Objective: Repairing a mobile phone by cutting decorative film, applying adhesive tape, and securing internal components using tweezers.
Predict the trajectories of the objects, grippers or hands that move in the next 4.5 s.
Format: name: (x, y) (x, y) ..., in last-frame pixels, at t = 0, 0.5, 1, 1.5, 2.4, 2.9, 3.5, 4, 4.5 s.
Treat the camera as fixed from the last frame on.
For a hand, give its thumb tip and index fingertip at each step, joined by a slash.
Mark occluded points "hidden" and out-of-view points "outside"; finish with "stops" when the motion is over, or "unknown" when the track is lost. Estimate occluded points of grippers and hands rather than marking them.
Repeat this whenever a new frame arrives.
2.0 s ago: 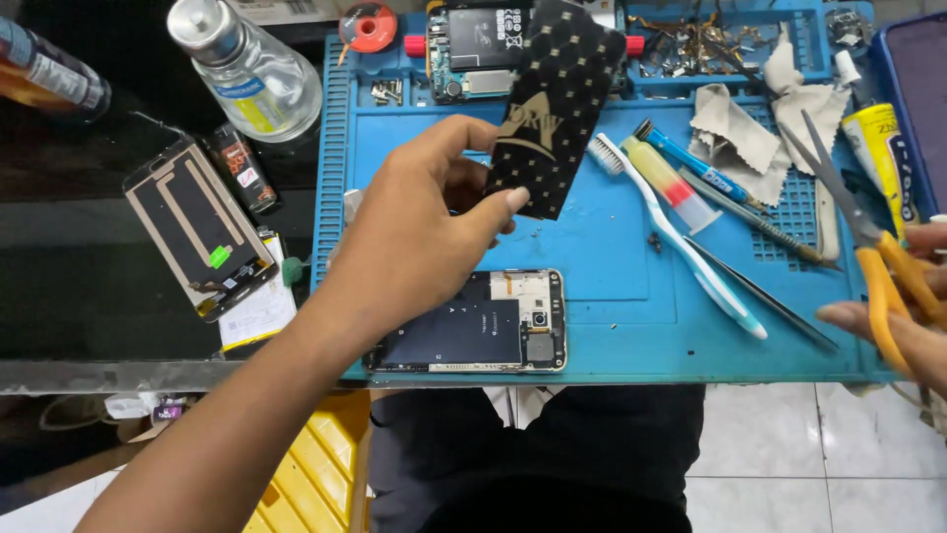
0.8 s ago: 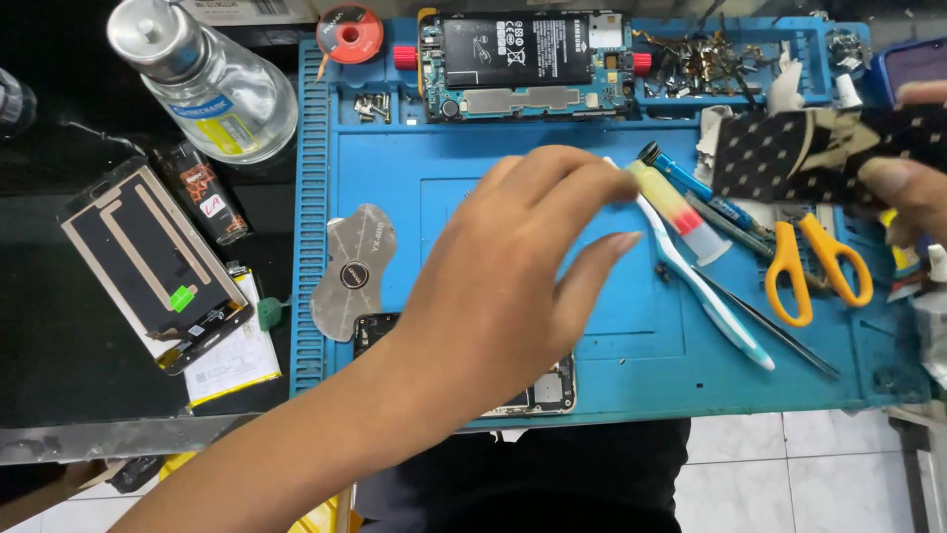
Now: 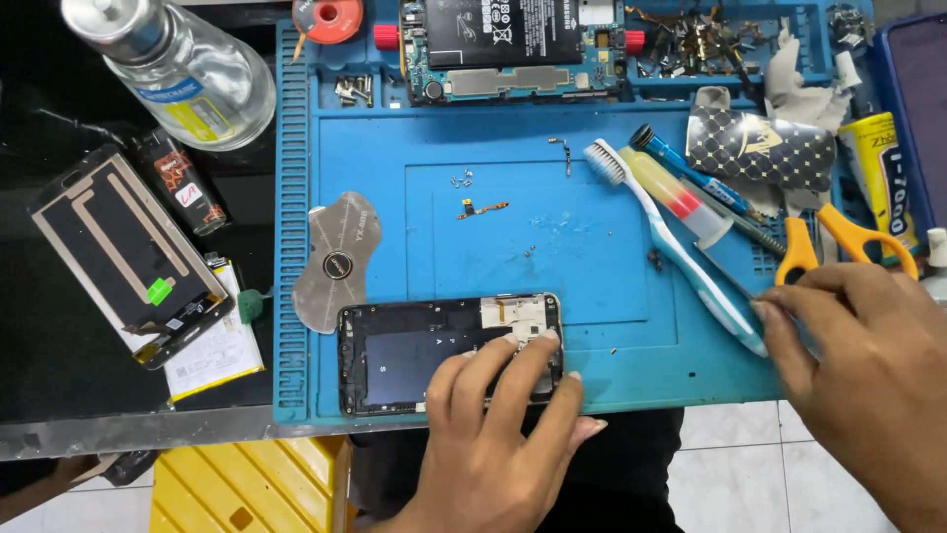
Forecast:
metal tweezers: (735, 284) (802, 280) (782, 293) (733, 283) (835, 313) (827, 282) (812, 28) (830, 84) (865, 195)
light gray cleaning cloth: (800, 89) (800, 89) (800, 89) (800, 89) (800, 89) (800, 89) (784, 58) (820, 122) (648, 259)
left hand: (603, 421)/(575, 387) (579, 391)/(577, 376) (573, 387)/(576, 376) (557, 386)/(561, 375) (256, 161)/(232, 124) (230, 235)/(198, 207) (470, 210)/(457, 193) (774, 205)/(769, 87) (647, 227)/(610, 231)
right hand: (763, 320)/(777, 289) (808, 298)/(829, 271) (730, 327)/(728, 275) (696, 322)/(696, 267) (876, 291)/(836, 276) (832, 274)/(851, 281) (770, 83)/(814, 81) (851, 65)/(839, 81) (931, 111)/(840, 66)

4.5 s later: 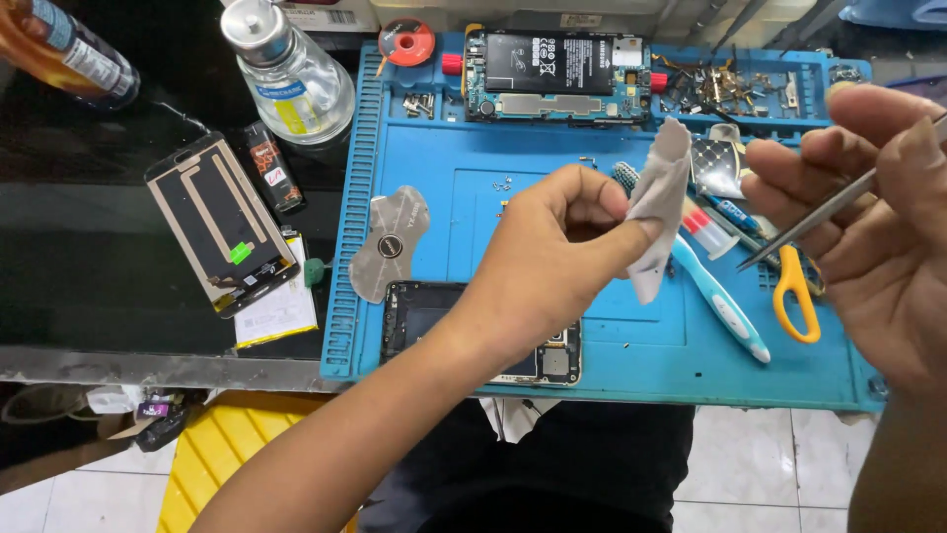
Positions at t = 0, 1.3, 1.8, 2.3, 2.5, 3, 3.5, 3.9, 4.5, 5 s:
metal tweezers: (836, 203) (848, 315) (859, 312) (896, 398) (848, 357) (801, 404) (841, 497) (896, 396) (776, 351) (741, 314)
light gray cleaning cloth: (657, 207) (710, 334) (724, 380) (617, 333) (677, 363) (673, 390) (573, 304) (668, 303) (672, 134) (672, 134)
left hand: (660, 222)/(630, 225) (687, 350)/(680, 276) (705, 389)/(729, 267) (607, 350)/(607, 258) (652, 361)/(637, 266) (653, 386)/(655, 297) (581, 309)/(572, 270) (660, 295)/(677, 259) (620, 192)/(634, 167) (483, 239)/(499, 224)
right hand: (890, 143)/(824, 109) outside/(899, 237) (943, 278)/(852, 248) (907, 361)/(913, 358) outside/(945, 288) (891, 463)/(879, 445) outside/(812, 513) (925, 378)/(867, 368) (724, 359)/(740, 335) (701, 331)/(709, 301)

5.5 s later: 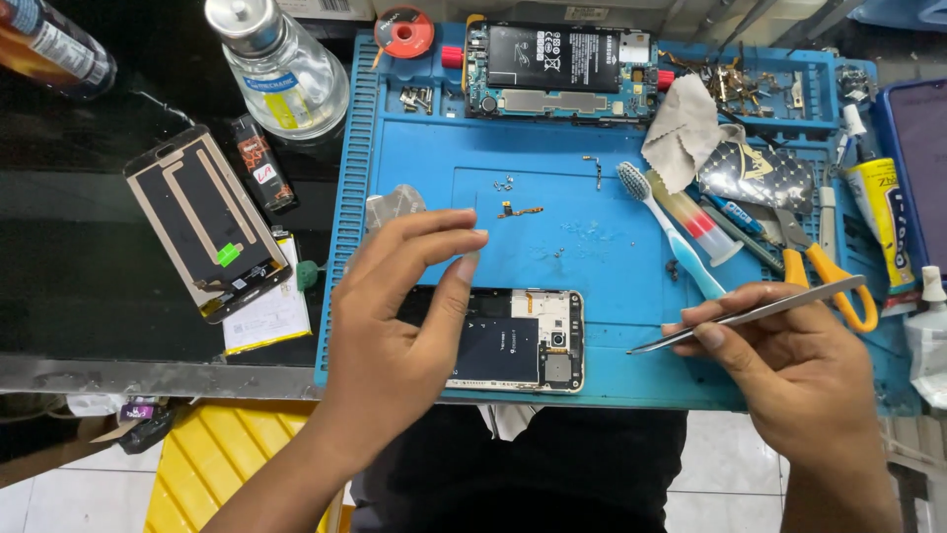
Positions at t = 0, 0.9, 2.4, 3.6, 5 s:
metal tweezers: (747, 314) (788, 329) (785, 294) (705, 305) (693, 335)
left hand: (476, 266)/(491, 247) (602, 345)/(614, 355) (613, 307)/(621, 302) (548, 396)/(530, 300) (552, 390)/(528, 305)
right hand: (707, 335)/(716, 306) (731, 339)/(761, 322) (724, 292)/(759, 288) (664, 305)/(692, 304) (653, 334)/(677, 330)

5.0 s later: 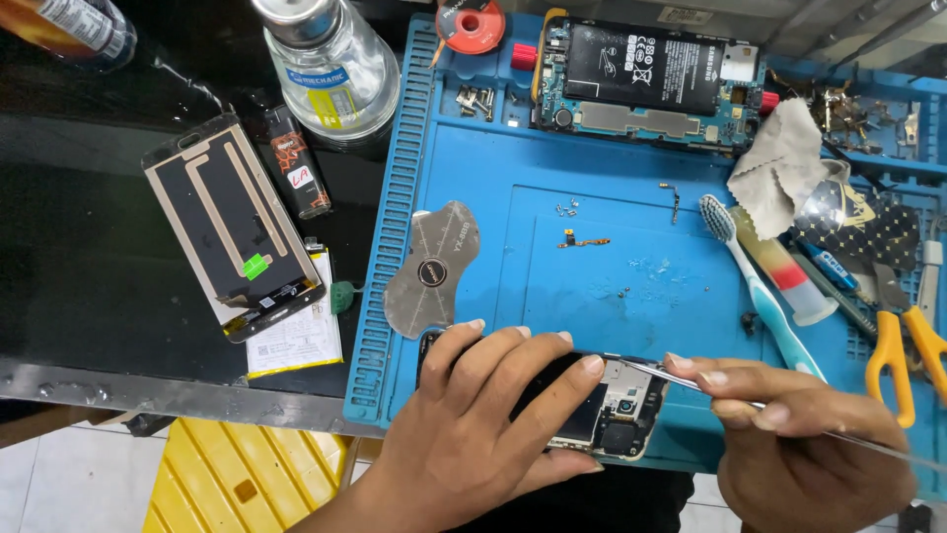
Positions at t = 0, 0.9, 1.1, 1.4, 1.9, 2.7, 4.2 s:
metal tweezers: (777, 413) (783, 405) (787, 401) (793, 385) (786, 392) (765, 455) (770, 426)
left hand: (609, 461)/(592, 364) (615, 478)/(614, 364) (615, 478)/(613, 362) (616, 478)/(606, 351) (615, 482)/(607, 357) (617, 480)/(606, 356) (617, 474)/(591, 361)
right hand: (726, 403)/(757, 404) (737, 399)/(772, 395) (749, 392)/(792, 393) (748, 376)/(790, 375) (727, 377)/(772, 378) (687, 444)/(725, 433) (714, 416)/(745, 410)

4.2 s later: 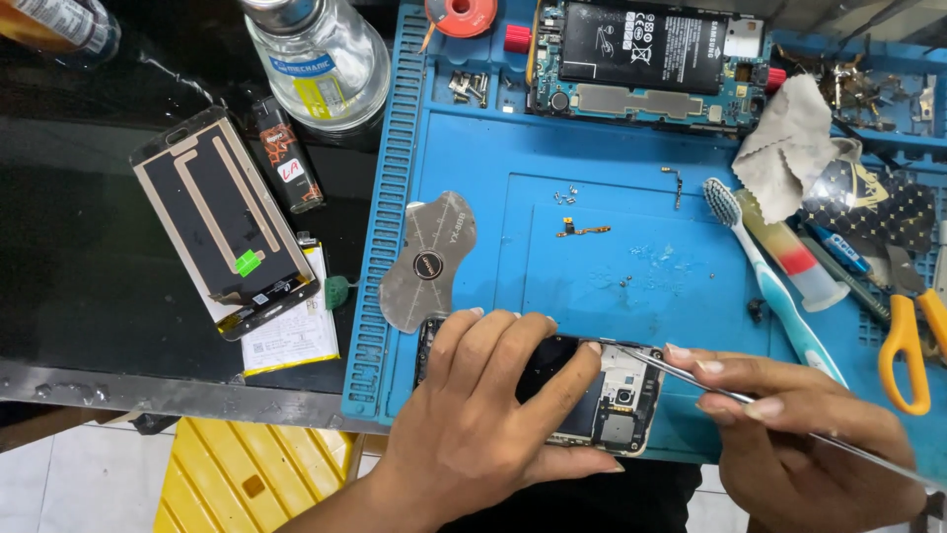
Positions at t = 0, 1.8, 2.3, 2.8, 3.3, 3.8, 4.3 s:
metal tweezers: (777, 416) (766, 400) (671, 382) (645, 405) (742, 352) stops
left hand: (618, 468)/(591, 352) (614, 464)/(596, 356) (615, 468)/(581, 355) (614, 468)/(577, 350) (612, 463)/(582, 365) (604, 460)/(587, 376) (611, 457)/(599, 372)
right hand: (719, 406)/(751, 400) (798, 427)/(822, 410) (644, 369)/(633, 326) (644, 357)/(626, 334) (734, 348)/(703, 314) (743, 358)/(711, 323) (742, 358)/(712, 323)

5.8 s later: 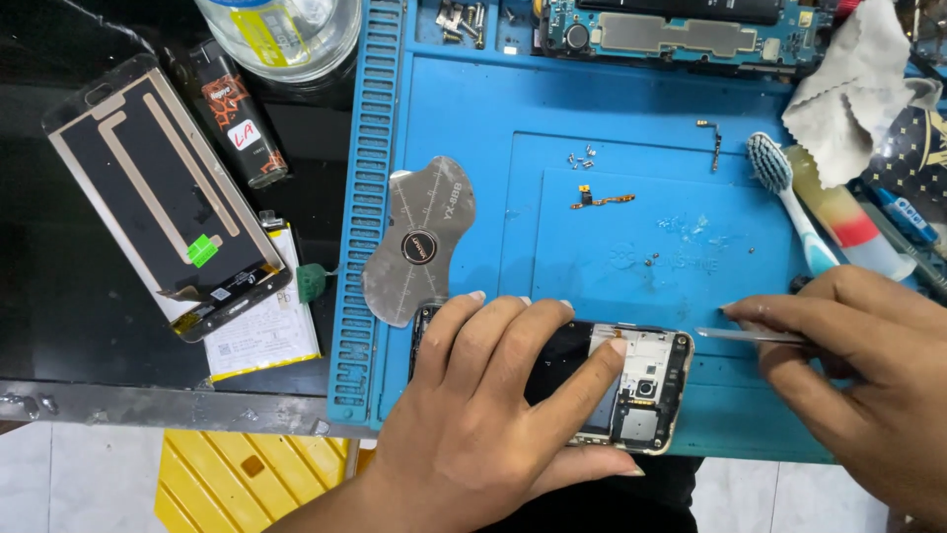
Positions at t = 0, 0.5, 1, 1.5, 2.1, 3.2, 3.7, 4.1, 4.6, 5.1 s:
metal tweezers: (767, 338) (770, 338) (770, 338) (769, 336) (773, 334) (777, 330) (839, 332) (810, 318) (873, 394) (736, 374)
opened phone frame with camera: (552, 378) (564, 390) (570, 401) (568, 394) (564, 386) stops
left hand: (638, 473)/(614, 351) (634, 480)/(632, 376) (647, 482)/(641, 400) (636, 481)/(637, 383) (636, 476)/(630, 371) (645, 479)/(601, 358) (646, 477)/(599, 355) (641, 475)/(600, 358) (641, 472)/(614, 360) (637, 472)/(612, 360)
right hand: (772, 333)/(736, 300) (776, 332)/(736, 299) (774, 336)/(738, 301) (775, 331)/(738, 300) (776, 329)/(737, 300) (771, 319)/(733, 299) (763, 320)/(719, 309) (752, 325)/(754, 297) (753, 381)/(751, 297) (704, 376)/(671, 320)

